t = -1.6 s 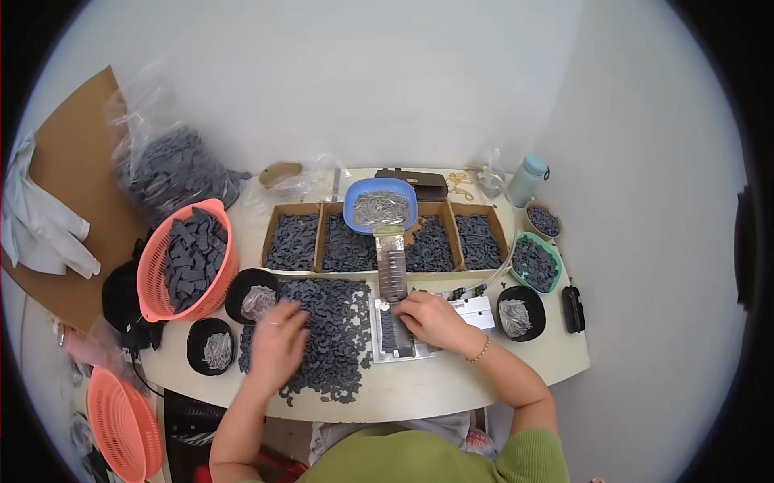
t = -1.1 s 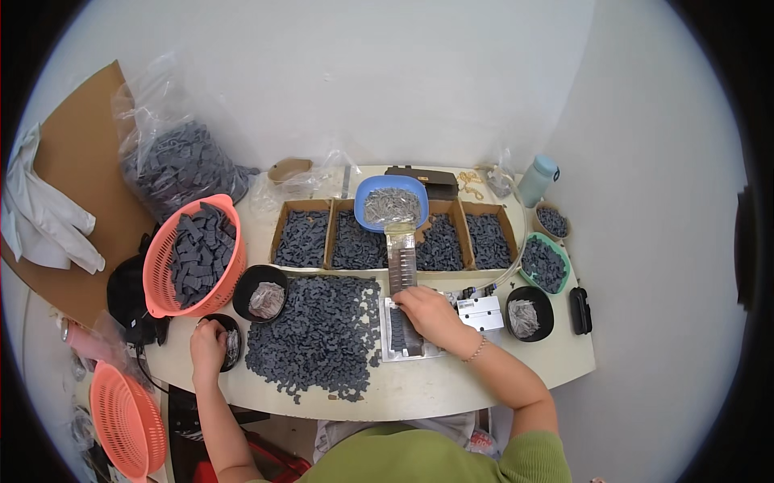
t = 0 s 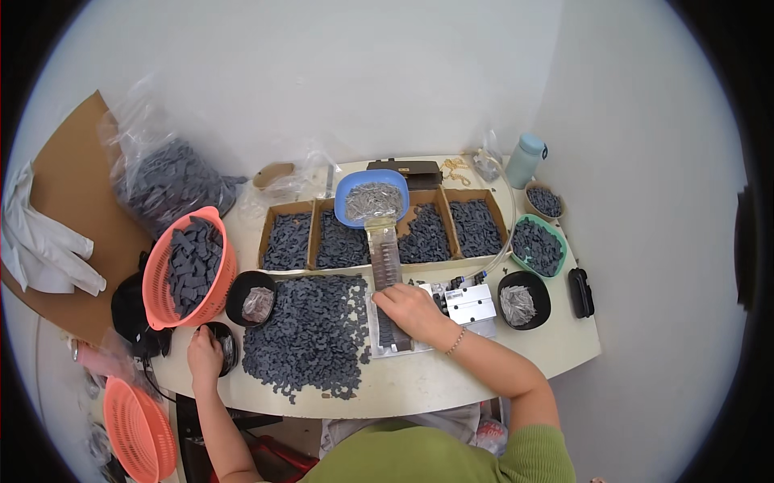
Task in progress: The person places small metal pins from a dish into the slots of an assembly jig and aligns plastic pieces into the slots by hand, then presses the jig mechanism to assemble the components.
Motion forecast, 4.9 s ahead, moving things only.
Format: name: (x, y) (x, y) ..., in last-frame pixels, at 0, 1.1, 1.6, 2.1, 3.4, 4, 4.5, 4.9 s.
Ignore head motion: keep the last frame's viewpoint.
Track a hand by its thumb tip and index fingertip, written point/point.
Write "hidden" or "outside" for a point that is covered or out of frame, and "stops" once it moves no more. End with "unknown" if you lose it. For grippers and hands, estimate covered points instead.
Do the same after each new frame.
left hand: (210, 338)/(208, 336) (393, 352)/(398, 340) (401, 361)/(386, 317) (265, 300)/(260, 290) (369, 331)/(367, 327) (395, 347)/(395, 331) (392, 340)/(383, 310) (404, 342)/(392, 305)
right hand: (388, 309)/(381, 300) (522, 302)/(524, 299) (419, 338)/(413, 332) (412, 306)/(401, 298) (393, 191)/(395, 191) (401, 305)/(401, 299) (409, 314)/(404, 301) (423, 311)/(407, 299)

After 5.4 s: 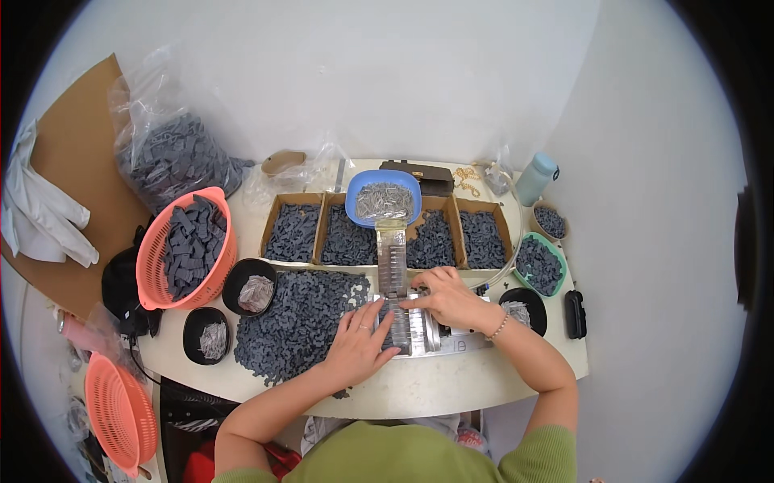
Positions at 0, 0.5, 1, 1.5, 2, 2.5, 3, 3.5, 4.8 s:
hinged slotted metal jig lid: (392, 260) (392, 260) (392, 260) (392, 260) (392, 260) (392, 260) (392, 260) (392, 323) (391, 261)
left hand: (396, 353)/(391, 316) (398, 365)/(392, 328) (403, 366)/(391, 326) (397, 364)/(387, 325) (392, 359)/(384, 321) (399, 341)/(395, 312) (380, 299)/(380, 289) (342, 317)/(341, 314) (378, 338)/(388, 327)
right hand: (425, 307)/(402, 306) (419, 339)/(406, 322) (412, 337)/(404, 318) (413, 331)/(405, 317) (402, 321)/(406, 317) (408, 248)/(412, 245) (400, 233)/(412, 219) (395, 378)/(390, 362) (483, 239)/(479, 229)

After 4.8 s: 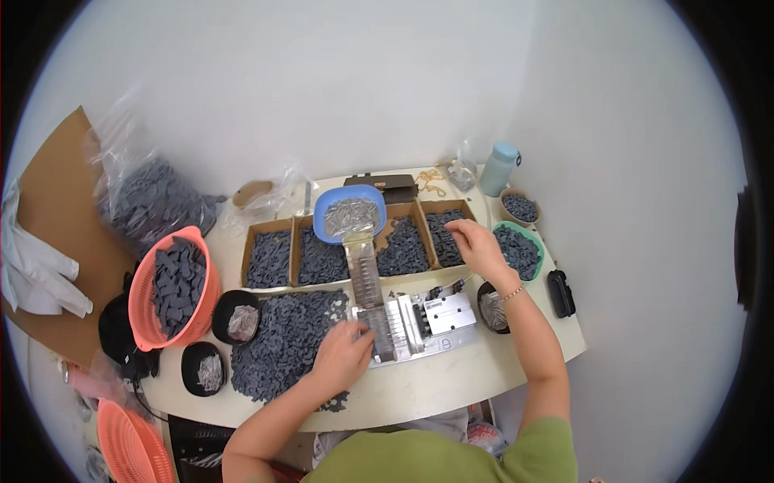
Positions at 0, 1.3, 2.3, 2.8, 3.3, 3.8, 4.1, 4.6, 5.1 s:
left hand: (364, 348)/(372, 336) (332, 298)/(333, 288) (319, 293)/(320, 285) (368, 360)/(366, 355) (371, 364)/(363, 362) (322, 301)/(324, 298) (318, 271)/(318, 272) (364, 339)/(362, 336) (359, 367)/(360, 359)
right hand: (453, 236)/(447, 226) (436, 256)/(433, 250) (392, 330)/(398, 322) (385, 343)/(385, 337) (381, 347)/(378, 341) (387, 363)/(372, 348) (387, 366)/(370, 351) (406, 260)/(403, 261) (379, 347)/(372, 342)

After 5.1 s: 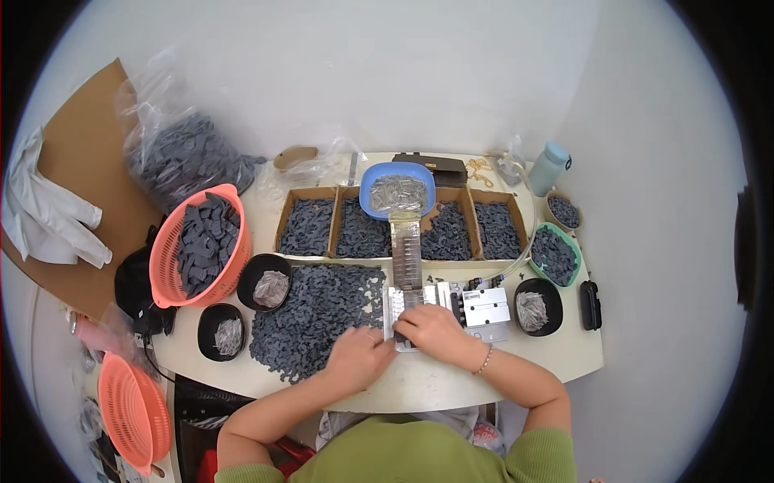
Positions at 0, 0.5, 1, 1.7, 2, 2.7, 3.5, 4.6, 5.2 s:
left hand: (385, 349)/(388, 341) (355, 303)/(360, 300) (394, 336)/(399, 325) (372, 306)/(372, 301) (390, 314)/(391, 309) (354, 286)/(355, 283) (395, 313)/(394, 308) (387, 324)/(391, 304) (222, 328)/(221, 320)
right hand: (409, 331)/(403, 326) (401, 306)/(394, 302) (372, 289)/(370, 283) (408, 327)/(398, 317) (419, 322)/(408, 316) (389, 284)/(379, 278) (415, 303)/(413, 297) (530, 256)/(532, 252) (533, 252)/(525, 244)

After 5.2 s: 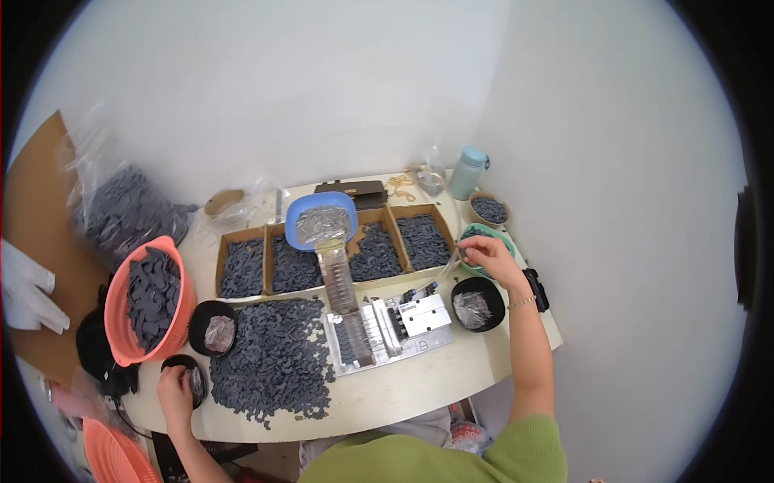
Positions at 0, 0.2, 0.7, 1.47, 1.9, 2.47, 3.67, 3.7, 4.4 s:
left hand: (186, 376)/(183, 369) (193, 379)/(191, 374) (186, 366)/(183, 365) (359, 362)/(359, 355) (361, 373)/(354, 347) (218, 332)/(215, 328) (358, 348)/(357, 345) (357, 348)/(356, 345) (349, 352)/(339, 327)
right hand: (466, 254)/(457, 248) (397, 306)/(388, 297) (354, 329)/(343, 321) (472, 312)/(471, 303) (412, 329)/(406, 322) (377, 358)/(366, 350) (345, 230)/(350, 226) (346, 229)/(351, 225) (357, 312)/(359, 309)

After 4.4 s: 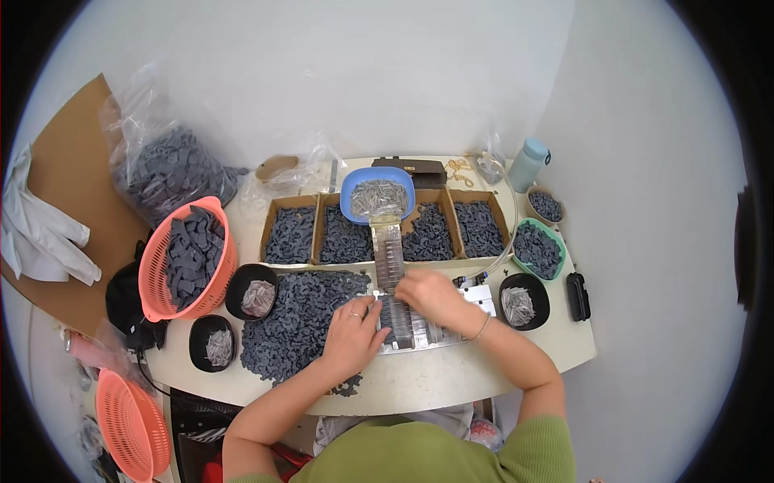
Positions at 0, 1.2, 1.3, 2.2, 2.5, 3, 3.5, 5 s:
left hand: (387, 333)/(380, 306) (385, 319)/(386, 297) (387, 320)/(387, 300) (389, 339)/(390, 317) (393, 343)/(395, 319) (391, 339)/(390, 312) (402, 355)/(398, 323) (383, 338)/(373, 304)
right hand: (401, 293)/(403, 290) (417, 315)/(404, 301) (417, 316)/(403, 303) (416, 338)/(409, 316) (414, 336)/(410, 314) (419, 334)/(406, 313) (419, 333)/(407, 312) (397, 206)/(406, 202)

